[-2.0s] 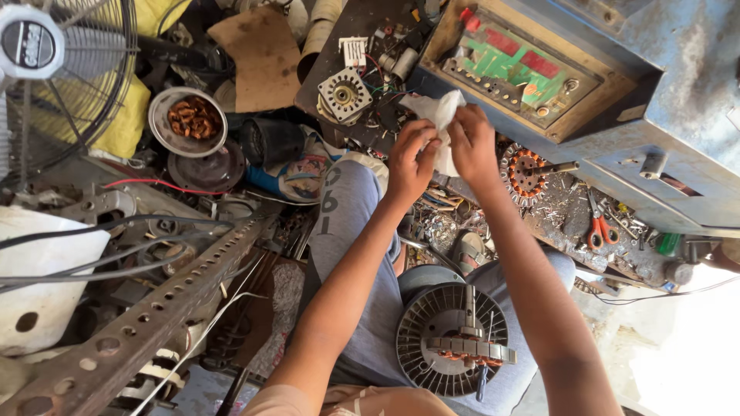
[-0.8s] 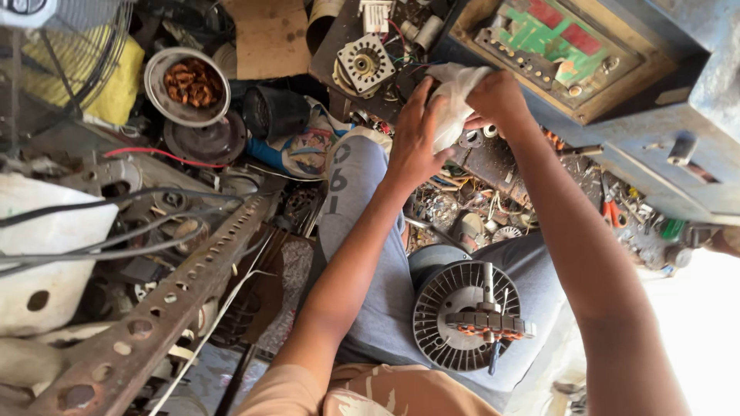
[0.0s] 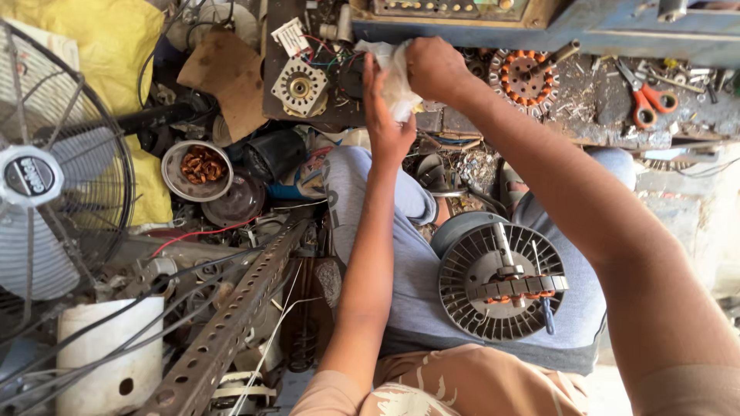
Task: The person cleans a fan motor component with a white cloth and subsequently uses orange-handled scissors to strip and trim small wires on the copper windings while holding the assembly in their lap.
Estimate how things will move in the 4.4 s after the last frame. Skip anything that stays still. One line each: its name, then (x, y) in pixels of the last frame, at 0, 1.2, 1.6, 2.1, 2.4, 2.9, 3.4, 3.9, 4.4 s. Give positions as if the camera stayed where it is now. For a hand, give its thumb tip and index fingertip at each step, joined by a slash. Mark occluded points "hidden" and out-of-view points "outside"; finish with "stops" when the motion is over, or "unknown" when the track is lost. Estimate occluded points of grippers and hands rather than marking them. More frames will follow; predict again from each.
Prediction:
white plastic bag: (395, 79) (389, 72) (390, 75) (392, 69) (400, 63) (405, 66) (408, 56) (403, 59) (410, 57)
left hand: (411, 107)/(383, 68) (408, 104)/(374, 76) (407, 103)/(372, 74) (406, 101)/(373, 68) (403, 103)/(372, 68) (416, 93)/(394, 66) (407, 83)/(394, 67) stops
right hand: (413, 73)/(412, 69) (409, 65)/(404, 64) (410, 75)/(403, 68) (414, 64)/(408, 62) (413, 58)/(411, 49) (409, 72)/(412, 62) (428, 67)/(430, 61) (417, 63)/(416, 52) (421, 62)/(425, 58)

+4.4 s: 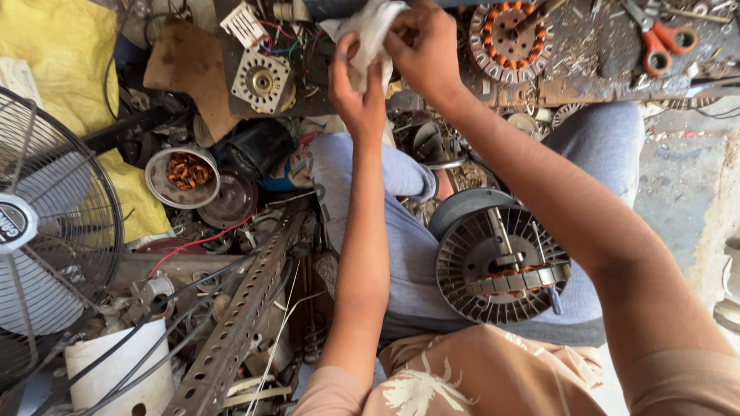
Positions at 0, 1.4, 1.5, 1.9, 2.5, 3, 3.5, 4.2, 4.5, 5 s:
white plastic bag: (372, 35) (372, 40) (376, 40) (368, 46) (343, 77) stops
small white insulation paper piece: hidden (399, 19) (413, 24) (478, 71) (585, 274) (533, 345) (532, 340) (525, 350) (511, 345) (497, 329)
left hand: (375, 61)/(353, 40) (358, 61)/(349, 55) (358, 62)/(349, 54) (343, 53)/(337, 46) (410, 211)/(405, 212) (500, 357)/(491, 350) (522, 354)/(515, 337) (525, 356)/(519, 357) (507, 348)/(503, 330) (491, 333)/(488, 327)
right hand: (389, 35)/(393, 31) (410, 10)/(411, 15) (426, 20)/(430, 34) (494, 67)/(491, 74) (601, 273)/(601, 269) (546, 348)/(546, 343) (548, 344)/(561, 338) (593, 325)/(591, 321) (695, 156)/(692, 153) (708, 89)/(712, 77)

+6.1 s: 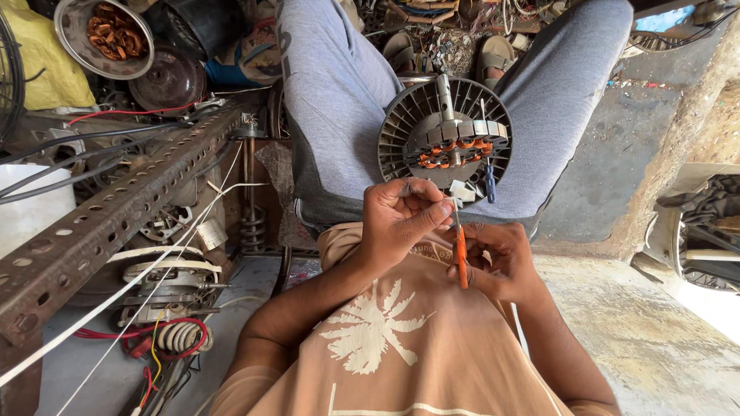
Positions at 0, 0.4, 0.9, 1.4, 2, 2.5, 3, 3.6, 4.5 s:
orange-handled scissors: (460, 246) (463, 246) (505, 221) (507, 152) (504, 133) (498, 133) (500, 147) stops
copper-wound fan stator with shaft: (456, 142) (456, 142) (456, 142) (456, 142) (443, 132) (435, 125) (433, 116) (441, 125) (448, 138)
small white insulation paper piece: (451, 205) (449, 205) (435, 192) (412, 128) (407, 130) (410, 132) (412, 124) (418, 120) (426, 131)
left hand: (444, 207)/(441, 200) (444, 207)/(441, 201) (430, 194)/(430, 184) (406, 127)/(400, 128) (407, 134)/(393, 129) (407, 136)/(393, 134) (410, 123)/(404, 111) (416, 116)/(415, 109) (422, 133)/(417, 122)
right hand: (451, 270)/(446, 236) (454, 268)/(450, 238) (490, 227)/(500, 212) (497, 161)/(511, 149) (497, 154)/(505, 132) (491, 154)/(489, 128) (510, 166)/(523, 155) (508, 164)/(519, 153) (508, 168)/(512, 165)

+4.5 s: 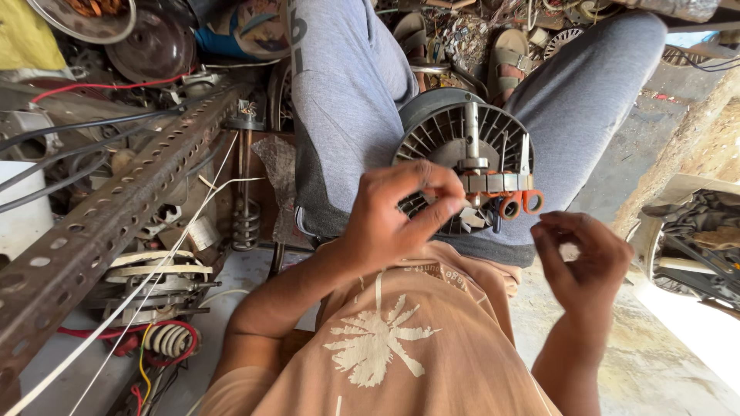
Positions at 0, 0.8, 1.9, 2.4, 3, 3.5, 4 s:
small white insulation paper piece: (465, 202) (480, 292) (483, 305) (494, 311) (481, 297) (486, 291) (479, 288)
left hand: (459, 202)/(456, 192) (477, 305)/(470, 298) (480, 312)/(477, 309) (490, 316)/(487, 306) (479, 302)/(477, 296) (484, 298)/(482, 298) (480, 298)/(480, 293)
right hand: (534, 223)/(538, 220) (491, 288)/(489, 276) (482, 313)/(484, 298) (500, 307)/(507, 301) (480, 294)/(485, 283) (486, 285)/(487, 271) (484, 282)/(488, 273)

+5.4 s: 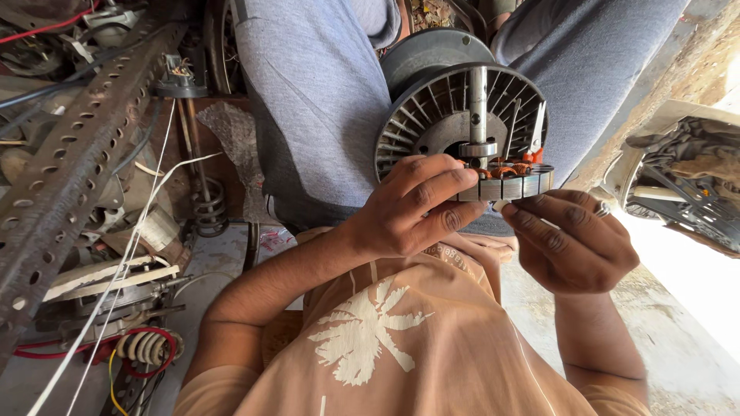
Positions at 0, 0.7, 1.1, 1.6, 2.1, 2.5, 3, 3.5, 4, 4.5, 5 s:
copper-wound fan stator with shaft: (488, 181) (483, 190) (475, 189) (473, 188) (464, 187) (471, 184) (466, 173) (458, 158) (450, 153) (463, 155) (493, 172)
small white insulation paper piece: (499, 206) (489, 212) (479, 209) (480, 208) hidden hidden hidden hidden hidden hidden hidden
left hand: (470, 219)/(485, 205) (470, 225)/(478, 191) (468, 220)/(478, 202) (467, 222)/(475, 202) (466, 204)/(463, 166) (465, 200)/(462, 125) (474, 203)/(448, 137) (454, 197)/(454, 167) (446, 170)/(440, 139) (470, 200)/(452, 111) (497, 201)/(512, 143)
right hand: (515, 199)/(511, 199) (497, 205)/(504, 207) (491, 205)/(489, 200) (491, 203)/(489, 204) (474, 198)/(481, 194) (502, 202)/(489, 198) (486, 199)/(519, 189) (470, 182)/(506, 186) (466, 181)/(510, 185) (491, 183)/(519, 191) (528, 194)/(528, 197)

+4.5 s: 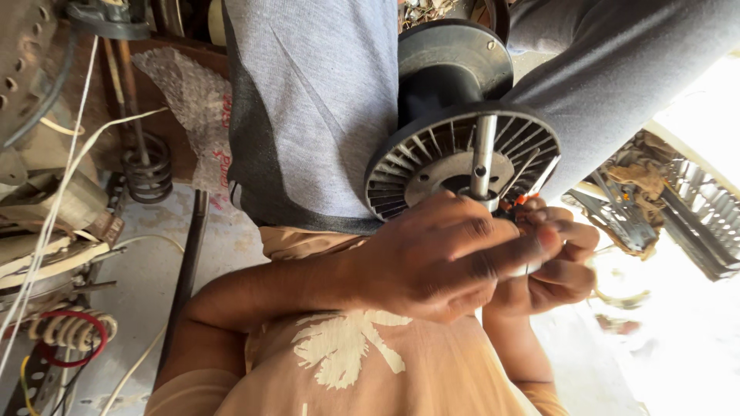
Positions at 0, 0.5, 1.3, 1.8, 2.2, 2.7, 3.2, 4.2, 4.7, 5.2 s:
orange-handled scissors: (528, 196) (528, 196) (540, 207) (528, 222) (456, 289) (456, 292) (458, 299) (538, 212) stops
copper-wound fan stator with shaft: (499, 226) (536, 262) (519, 257) stops
small white insulation paper piece: hidden hidden hidden hidden (519, 332) (513, 328) (521, 344) (487, 312) (455, 351) (102, 321)
left hand: (501, 283)/(547, 237) (526, 287)/(597, 277) (484, 275)/(505, 265) (495, 287)/(500, 281) (505, 332)/(502, 334) (501, 337)/(506, 329) (511, 355)/(512, 350) (476, 314)/(482, 301) (446, 352)/(452, 352) (127, 332)/(25, 331)
right hand: (516, 254)/(540, 264) (559, 282)/(552, 279) (536, 255)/(580, 231) (523, 258)/(542, 237) (462, 335)/(480, 310) (457, 352)/(475, 315) (460, 361)/(477, 324) (548, 266)/(582, 256) (669, 368)/(666, 341) (645, 402)/(654, 362)

